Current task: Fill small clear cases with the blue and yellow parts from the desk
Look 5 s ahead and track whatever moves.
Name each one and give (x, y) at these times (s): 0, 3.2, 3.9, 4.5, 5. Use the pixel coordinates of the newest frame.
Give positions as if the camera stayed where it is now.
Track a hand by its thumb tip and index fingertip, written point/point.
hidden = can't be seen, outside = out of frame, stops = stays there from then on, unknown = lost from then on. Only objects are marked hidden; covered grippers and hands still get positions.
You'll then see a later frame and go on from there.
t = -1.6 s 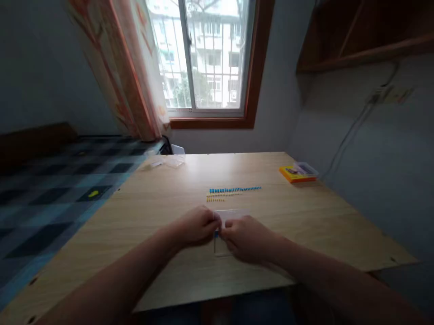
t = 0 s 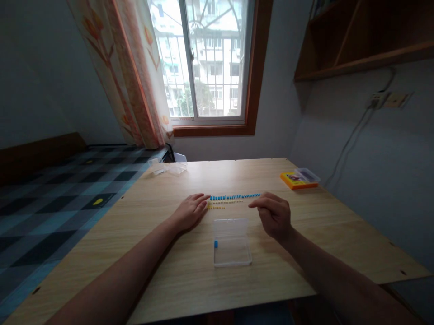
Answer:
small blue part: (211, 198) (204, 198) (205, 199) (204, 200) (214, 219)
left hand: (205, 201)/(210, 197) (201, 196)/(203, 194) (204, 200)/(205, 199) (203, 199)/(203, 199) (214, 220)/(215, 221)
right hand: (261, 206)/(249, 212) (349, 214)/outside (275, 187)/(265, 179) (270, 189)/(260, 188) (257, 210)/(246, 210)

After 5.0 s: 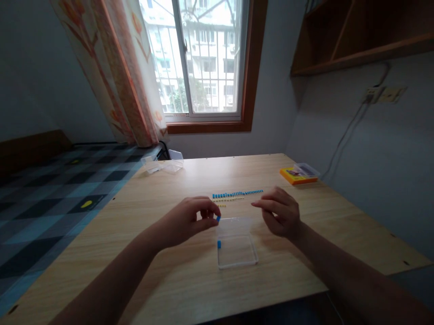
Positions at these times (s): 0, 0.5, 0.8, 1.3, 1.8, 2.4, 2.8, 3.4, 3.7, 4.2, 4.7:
small blue part: (218, 218) (232, 230) (233, 233) hidden hidden hidden (231, 248) stops
left hand: (217, 220)/(217, 220) (232, 235)/(230, 233) (236, 238)/(234, 236) (225, 237)/(228, 217) (226, 235)/(223, 245) (226, 238)/(232, 245) (226, 237)/(229, 246) (228, 237)/(234, 244) (227, 238)/(232, 246) stops
right hand: (263, 207)/(251, 207) (240, 238)/(232, 237) (240, 237)/(234, 236) (240, 260)/(235, 259) (240, 260)/(246, 263) (243, 257)/(248, 261) (241, 253)/(244, 257) (239, 253)/(242, 257) (239, 251)/(241, 255) (240, 250)/(240, 253) (241, 248)/(242, 252)

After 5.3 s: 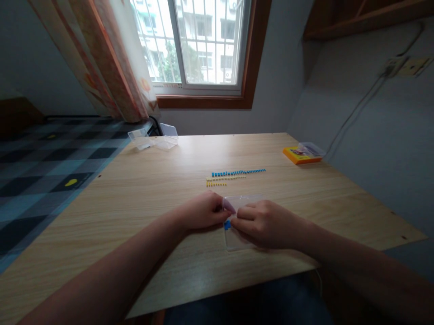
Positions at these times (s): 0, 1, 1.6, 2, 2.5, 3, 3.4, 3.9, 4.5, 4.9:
small blue part: (213, 174) (213, 174) (211, 174) (209, 172) (265, 181) (246, 232) (237, 230) (232, 234) stops
left hand: (229, 215)/(229, 224) (225, 227)/(219, 223) (225, 226)/(220, 225) (225, 227)/(220, 225) (225, 225)/(217, 222) (228, 222)/(218, 222) (222, 221)/(218, 223) stops
right hand: (237, 226)/(241, 227) (214, 171)/(213, 172) (211, 172)/(211, 171) (210, 172)/(209, 172) (263, 185)/(258, 181) (251, 234)/(255, 240) (242, 233)/(247, 237) (245, 232)/(251, 240) (240, 232)/(235, 236) (243, 230)/(244, 237)

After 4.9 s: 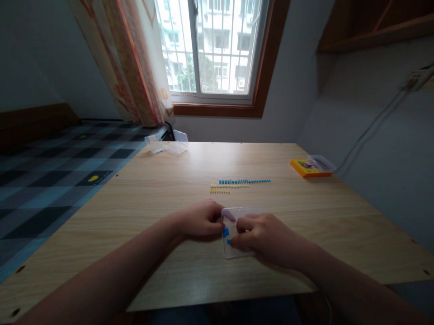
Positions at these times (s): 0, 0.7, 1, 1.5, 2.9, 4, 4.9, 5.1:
small blue part: (229, 243) (235, 243) (235, 239) (234, 236) (231, 229) stops
left hand: (221, 229)/(217, 231) (221, 229)/(218, 230) (220, 229)/(217, 231) (221, 228)/(220, 231) (223, 227)/(220, 231) (224, 226)/(228, 229) (221, 227)/(221, 229) (223, 226)/(221, 229)
right hand: (242, 240)/(243, 248) (240, 243)/(246, 247) (243, 237)/(247, 243) (245, 242)/(248, 248) (241, 236)/(237, 241) (239, 177)/(236, 180) (220, 180)/(219, 180) (219, 180)/(218, 181)

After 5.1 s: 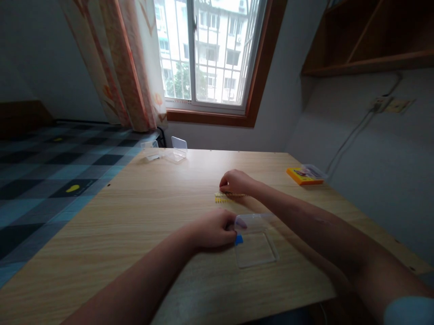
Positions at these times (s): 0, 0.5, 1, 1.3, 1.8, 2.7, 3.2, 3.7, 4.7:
small blue part: (222, 190) (225, 181) (307, 195) (279, 236) (257, 244) (254, 249) (254, 248) (254, 246) (244, 239)
right hand: (223, 189)/(221, 189) (227, 180)/(225, 181) (306, 198)/(302, 195) (284, 237)/(276, 239) (262, 246)/(259, 254) (263, 250)/(268, 260) (261, 249)/(262, 257) (260, 246)/(264, 255) (253, 244)/(249, 252)

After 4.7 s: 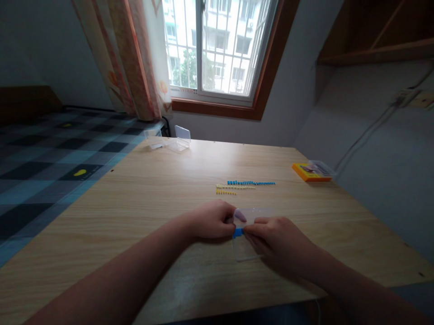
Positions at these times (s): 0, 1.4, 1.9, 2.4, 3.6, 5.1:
small blue part: (229, 183) (229, 183) (229, 183) (229, 183) (289, 199) (246, 232)
right hand: (251, 237)/(246, 244) (252, 236)/(252, 245) (268, 195)/(258, 196) (231, 180)/(228, 181) (289, 202)/(284, 202) (254, 235)/(249, 243)

